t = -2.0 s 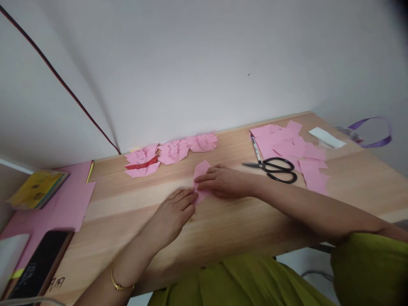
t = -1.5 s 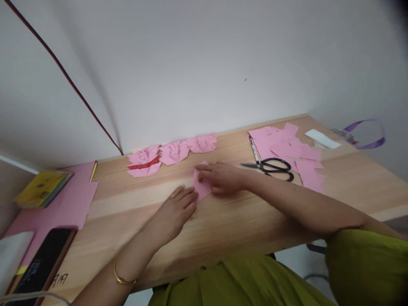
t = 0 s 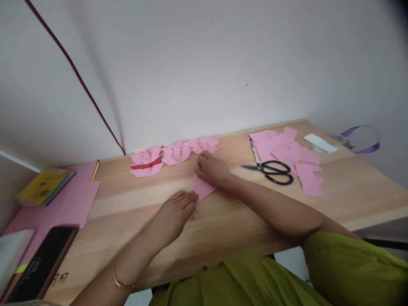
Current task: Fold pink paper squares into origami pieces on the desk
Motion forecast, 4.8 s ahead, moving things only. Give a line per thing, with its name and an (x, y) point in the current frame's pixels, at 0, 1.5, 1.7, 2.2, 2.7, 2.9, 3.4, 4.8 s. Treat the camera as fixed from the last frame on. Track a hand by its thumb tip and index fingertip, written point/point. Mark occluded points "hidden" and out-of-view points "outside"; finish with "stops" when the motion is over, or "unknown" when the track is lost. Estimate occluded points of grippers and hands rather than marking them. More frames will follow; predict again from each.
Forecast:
left hand: (187, 210)/(200, 205) (189, 214)/(199, 209) (189, 214)/(199, 208) (186, 219)/(197, 212) (192, 192)/(198, 186) (193, 197)/(197, 191) (189, 219)/(195, 217) (198, 200)/(197, 191)
right hand: (197, 169)/(200, 165) (195, 170)/(199, 170) (198, 163)/(200, 164) (198, 185)/(196, 184) (204, 182)/(194, 184) (203, 183)/(194, 184) (203, 182)/(195, 184) (212, 169)/(205, 173)

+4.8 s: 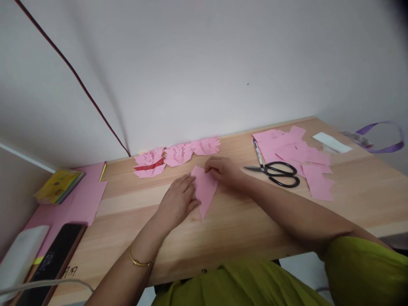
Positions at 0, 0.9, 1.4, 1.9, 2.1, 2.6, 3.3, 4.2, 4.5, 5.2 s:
pink paper folded into a triangle: (205, 188) (195, 181) (198, 181) (192, 179) (192, 179) (193, 183) (196, 191) stops
left hand: (199, 201)/(197, 192) (203, 207)/(197, 195) (199, 201)/(192, 199) (207, 211)/(204, 193) (205, 211)/(201, 194) (190, 200)/(184, 201) (185, 192)/(180, 181) (186, 191)/(183, 181) (187, 191)/(182, 176) (187, 204)/(191, 204)
right hand: (212, 170)/(206, 174) (202, 186)/(202, 186) (208, 180)/(208, 182) (205, 189)/(206, 187) (206, 191)/(205, 186) (212, 193)/(206, 186) (206, 188)/(207, 185) (203, 185)/(204, 181) (202, 185)/(205, 182) (210, 186)/(205, 189)

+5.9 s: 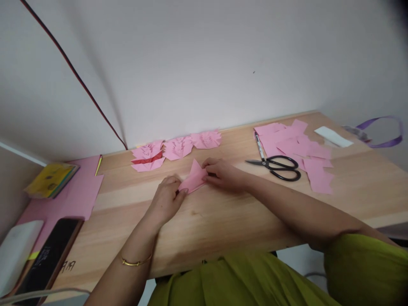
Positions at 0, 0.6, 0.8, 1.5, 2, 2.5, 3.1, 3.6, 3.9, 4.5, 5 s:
left hand: (186, 189)/(185, 192) (187, 190)/(182, 196) (187, 190)/(181, 196) (185, 190)/(179, 198) (187, 196)/(185, 196) (188, 197)/(187, 198) (190, 192)/(182, 203) (189, 198)/(180, 204) (187, 196)/(180, 204) (186, 195)/(181, 203) (185, 195)/(183, 194)

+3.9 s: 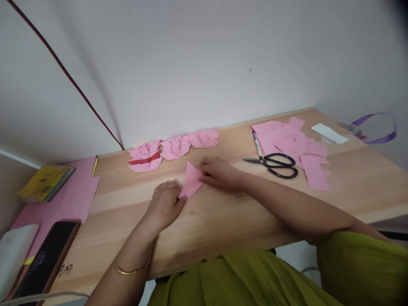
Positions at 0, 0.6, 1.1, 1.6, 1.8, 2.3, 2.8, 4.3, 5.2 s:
left hand: (186, 196)/(179, 204) (184, 195)/(179, 203) (183, 195)/(181, 194) (183, 195)/(189, 180) (184, 195)/(193, 186) (184, 196)/(194, 186) (184, 196)/(196, 186) (183, 197)/(198, 189) (184, 196)/(196, 186)
right hand: (201, 179)/(206, 179) (200, 179)/(208, 179) (201, 178)/(205, 178) (200, 178)/(206, 178) (200, 179)/(207, 178) (201, 179)/(204, 176) (200, 180)/(196, 174) (201, 176)/(197, 172) (202, 176)/(205, 179)

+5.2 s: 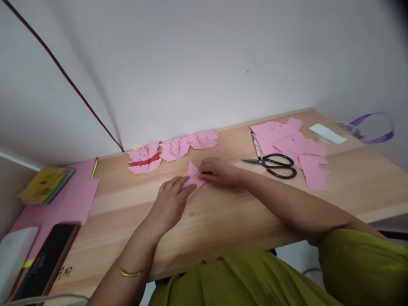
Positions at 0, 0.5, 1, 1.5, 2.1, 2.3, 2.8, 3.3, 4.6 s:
left hand: (184, 197)/(196, 187) (184, 196)/(192, 184) (185, 197)/(194, 186) (185, 197)/(195, 187) (184, 199)/(198, 190) (184, 198)/(198, 190) (184, 198)/(197, 188) (184, 198)/(197, 189) (180, 203)/(190, 200)
right hand: (201, 177)/(204, 180) (206, 181)/(212, 182) (208, 182)/(212, 183) (209, 182)/(213, 183) (209, 182)/(206, 179) (209, 182)/(197, 172) (209, 182)/(201, 181) (209, 182)/(205, 182) (209, 182)/(204, 181)

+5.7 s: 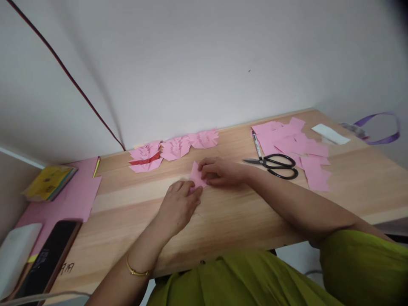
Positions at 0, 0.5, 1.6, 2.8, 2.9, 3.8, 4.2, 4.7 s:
left hand: (197, 200)/(203, 190) (196, 201)/(201, 194) (197, 201)/(201, 195) (197, 200)/(200, 195) (197, 200)/(200, 195) (199, 206)/(200, 196) (190, 219)/(192, 209) (194, 221)/(194, 209)
right hand: (210, 182)/(205, 181) (206, 187)/(204, 180) (208, 182)/(207, 173) (209, 176)/(209, 169) (210, 175)/(210, 167) (207, 179)/(208, 172) (207, 179)/(208, 173) (199, 196)/(197, 182)

